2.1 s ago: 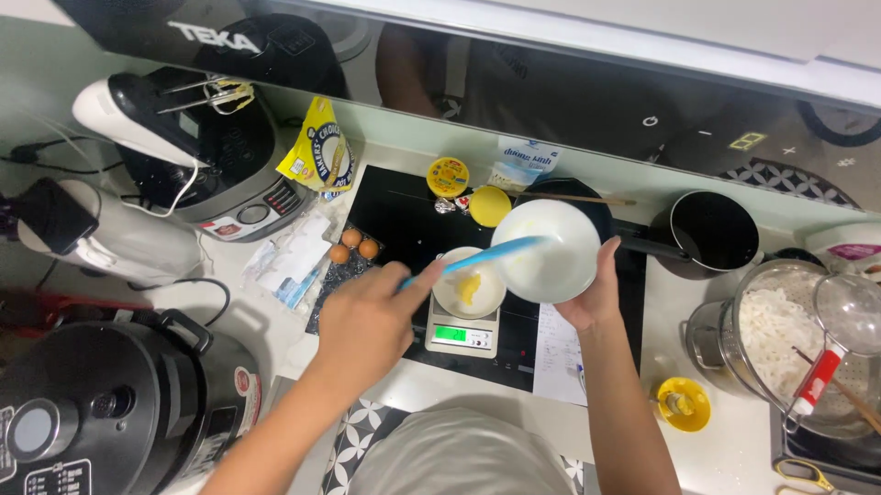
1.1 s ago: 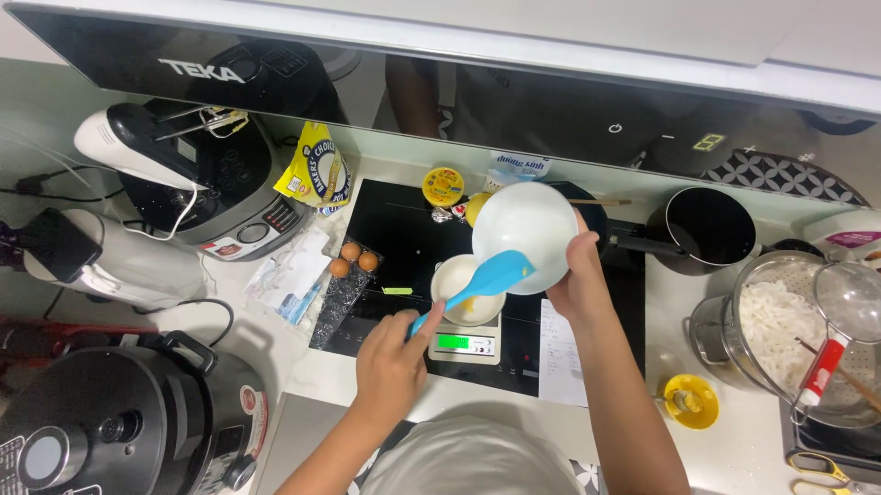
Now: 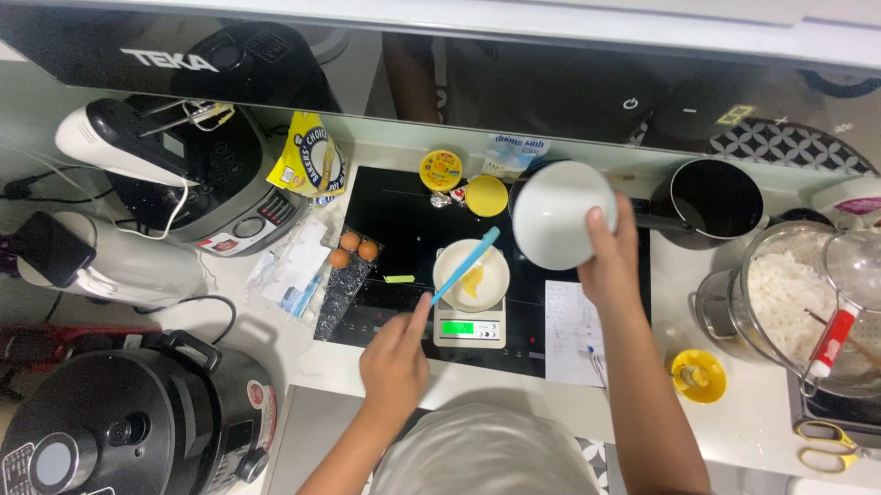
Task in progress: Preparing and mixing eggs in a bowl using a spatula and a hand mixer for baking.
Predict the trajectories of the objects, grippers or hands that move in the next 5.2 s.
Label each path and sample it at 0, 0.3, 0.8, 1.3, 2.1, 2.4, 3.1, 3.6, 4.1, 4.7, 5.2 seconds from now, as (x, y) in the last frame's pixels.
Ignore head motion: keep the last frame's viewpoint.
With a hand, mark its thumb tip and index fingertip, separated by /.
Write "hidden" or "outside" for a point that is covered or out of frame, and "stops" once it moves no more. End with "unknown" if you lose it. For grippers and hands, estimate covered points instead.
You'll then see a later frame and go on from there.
blue silicone spatula: (465, 267) (464, 277) (466, 297) (542, 284) (610, 252) (596, 249) stops
larger white bowl: (563, 214) (622, 296) outside (705, 466) (774, 462) (757, 458) stops
brown egg: (339, 258) (339, 258) (339, 258) (339, 258) (339, 258) (338, 273) (339, 262) (506, 407) (563, 424) (720, 429) (717, 432)
left hand: (412, 338)/(426, 296) (410, 340)/(428, 296) (440, 324)/(435, 310) (531, 321)/(529, 309) (604, 294)/(601, 281) (364, 298)/(363, 299) (349, 268)/(327, 255) (533, 426)/(529, 388) (620, 451)/(614, 416) (798, 464)/(798, 438) (820, 477)/(816, 444)
right hand: (591, 213)/(598, 187) (675, 301)/(653, 278) outside/(713, 485) (775, 489)/(728, 451) outside/(802, 471) unknown

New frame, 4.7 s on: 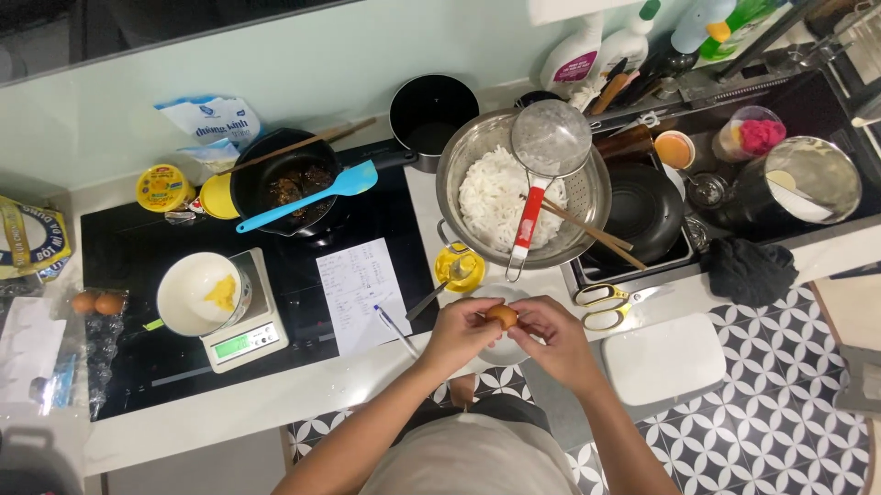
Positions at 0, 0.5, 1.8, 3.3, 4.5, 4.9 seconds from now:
brown egg: (501, 316) (508, 318) (481, 328) hidden hidden hidden
cutlery drawer: hidden hidden hidden hidden (384, 372) (295, 396)
white lidded trash bin: (663, 357) (663, 357) (650, 374) (666, 309) stops
left hand: (501, 325)/(505, 303) (518, 328)/(514, 303) (504, 345)/(495, 313) (720, 368)/(719, 342) (402, 433)/(384, 402) (384, 448)/(385, 431)
right hand: (512, 332)/(510, 307) (520, 329)/(519, 302) (696, 343)/(719, 337) (711, 267)/(747, 249) (450, 391)/(434, 368) (427, 406)/(413, 386)

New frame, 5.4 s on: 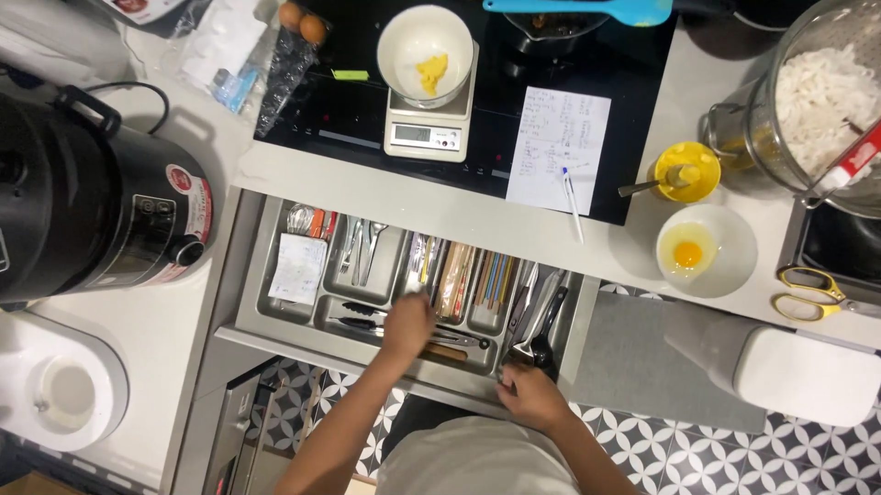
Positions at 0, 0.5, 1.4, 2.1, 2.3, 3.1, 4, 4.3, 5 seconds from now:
larger white bowl: (705, 250) (705, 250) (705, 250) (705, 250) (714, 284) (617, 224) (558, 182) (561, 179) (558, 164)
cutlery drawer: (410, 300) (407, 300) (413, 304) (455, 280) (455, 280) (455, 280) hidden hidden hidden
metal spoon: hidden hidden hidden (716, 287) (721, 283) (577, 190) (479, 160) (482, 153) (483, 154)
left hand: (428, 309)/(428, 309) (422, 271)/(417, 270) (366, 260)/(360, 260) (699, 287)/(695, 276) (702, 272)/(699, 276) (540, 178)/(551, 193) (454, 127)/(474, 150) (456, 132)/(477, 152) (452, 120)/(473, 140)
right hand: (500, 390)/(510, 387) (493, 392)/(509, 395) (524, 391)/(534, 397) (740, 327)/(801, 305) (769, 300)/(760, 284) (734, 225)/(668, 190) (654, 173)/(619, 152) (655, 165)/(622, 148) (647, 146)/(614, 130)

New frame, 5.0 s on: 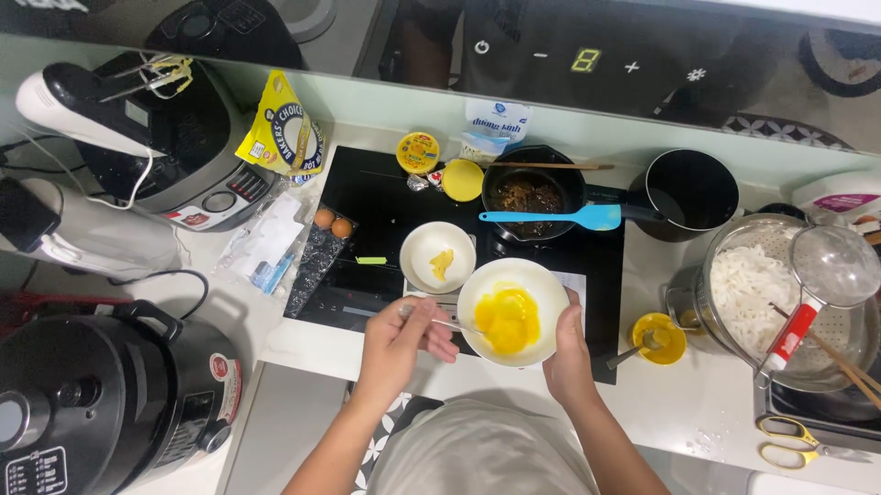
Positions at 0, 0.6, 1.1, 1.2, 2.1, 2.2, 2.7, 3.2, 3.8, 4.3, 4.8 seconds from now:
larger white bowl: (513, 312) (496, 320) (479, 326) (480, 327) (479, 328) (480, 328) (484, 325) (485, 324) stops
metal spoon: (450, 325) (451, 297) (435, 307) (432, 338) (432, 314) (437, 340) (436, 340) (440, 339) (436, 317) (436, 319) (439, 308)
left hand: (423, 301)/(441, 312) (417, 303)/(434, 310) (393, 316)/(411, 325) (391, 317)/(409, 325) (401, 319)/(420, 325) (400, 320)/(418, 326) (401, 319)/(418, 327) (405, 319)/(423, 326) (406, 321)/(422, 328) (403, 321)/(421, 327) (410, 317)/(429, 322)
right hand: (578, 306)/(553, 283) (560, 308)/(534, 289) (539, 313)/(518, 292) (540, 312)/(519, 292) (538, 315)/(516, 295) (539, 315)/(517, 295) (542, 314)/(519, 292) (545, 312)/(521, 291) (550, 311)/(529, 290) stops

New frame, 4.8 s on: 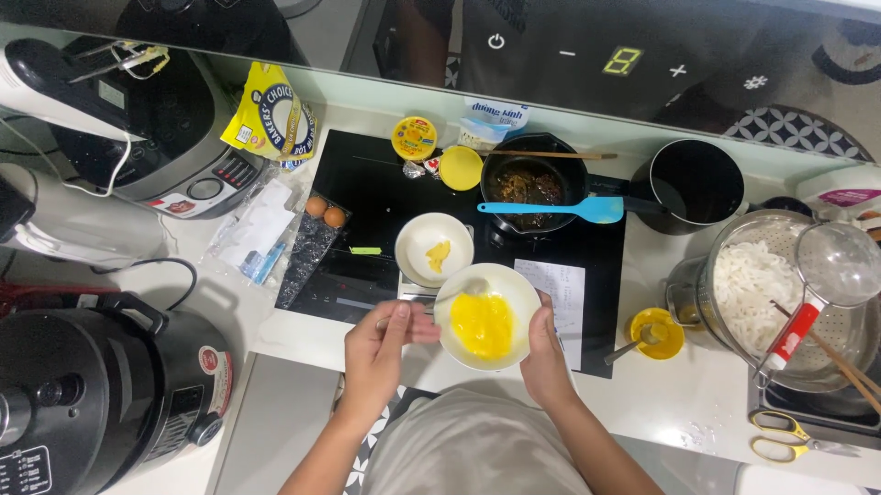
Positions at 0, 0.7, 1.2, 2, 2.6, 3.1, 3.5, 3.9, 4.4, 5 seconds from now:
larger white bowl: (487, 316) (492, 313) (494, 309) (542, 287) (492, 273) (477, 258) (476, 253) (479, 262) (484, 272) (481, 274)
metal spoon: (435, 302) (441, 314) (436, 311) (507, 280) (442, 272) (407, 282) (414, 266) (412, 278) (426, 280) (422, 288)
left hand: (405, 310)/(424, 315) (407, 310)/(426, 318) (407, 305)/(419, 304) (450, 352)/(444, 310) (405, 275)/(419, 268) (365, 280)/(385, 281) (369, 280)/(385, 274) (375, 262)/(395, 268) (388, 267)/(406, 273) (385, 271)/(405, 277)
right hand: (548, 308)/(528, 286) (553, 307)/(530, 285) (555, 304)/(525, 284) (606, 291)/(572, 268) (555, 267)/(531, 244) (526, 252)/(515, 236) (524, 251)/(516, 232) (532, 257)/(516, 239) (541, 269)/(519, 248) (537, 269)/(515, 249)

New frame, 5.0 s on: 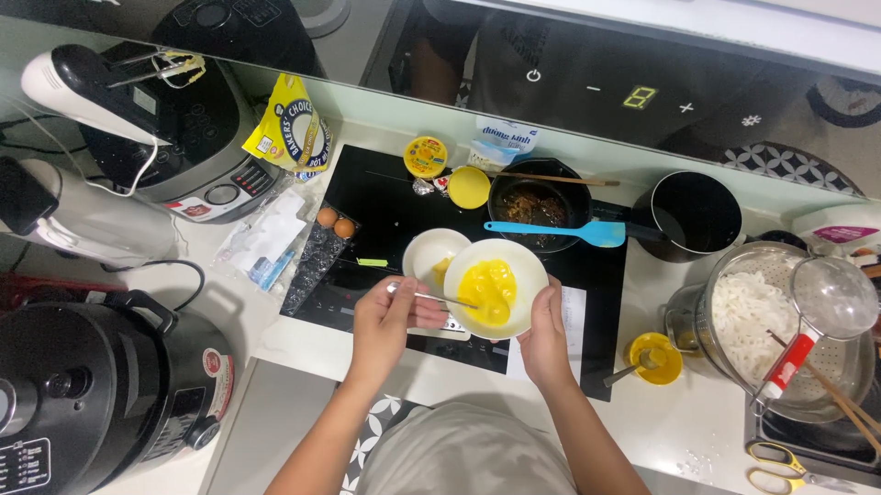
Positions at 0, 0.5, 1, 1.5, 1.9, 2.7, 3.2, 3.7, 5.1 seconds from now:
larger white bowl: (496, 289) (495, 287) (493, 288) (493, 288) (495, 290) (481, 273) (470, 265) (474, 256) (480, 256)
metal spoon: (438, 298) (435, 290) (436, 286) (434, 281) (434, 296) (411, 288) (399, 287) (418, 290) (429, 299)
left hand: (404, 279)/(422, 287) (399, 280)/(417, 284) (401, 278)/(418, 284) (400, 276)/(417, 284) (400, 277)/(417, 284) (388, 309)/(393, 301) (378, 312)/(383, 301) (391, 315)/(396, 306) (403, 326)/(406, 316)
right hand: (551, 288)/(529, 267) (549, 286)/(524, 267) (549, 286)/(527, 264) (548, 286)/(524, 266) (548, 286)/(524, 268) (514, 271)/(517, 257) (492, 263)/(510, 245) (500, 254)/(513, 239) (503, 253)/(515, 238)

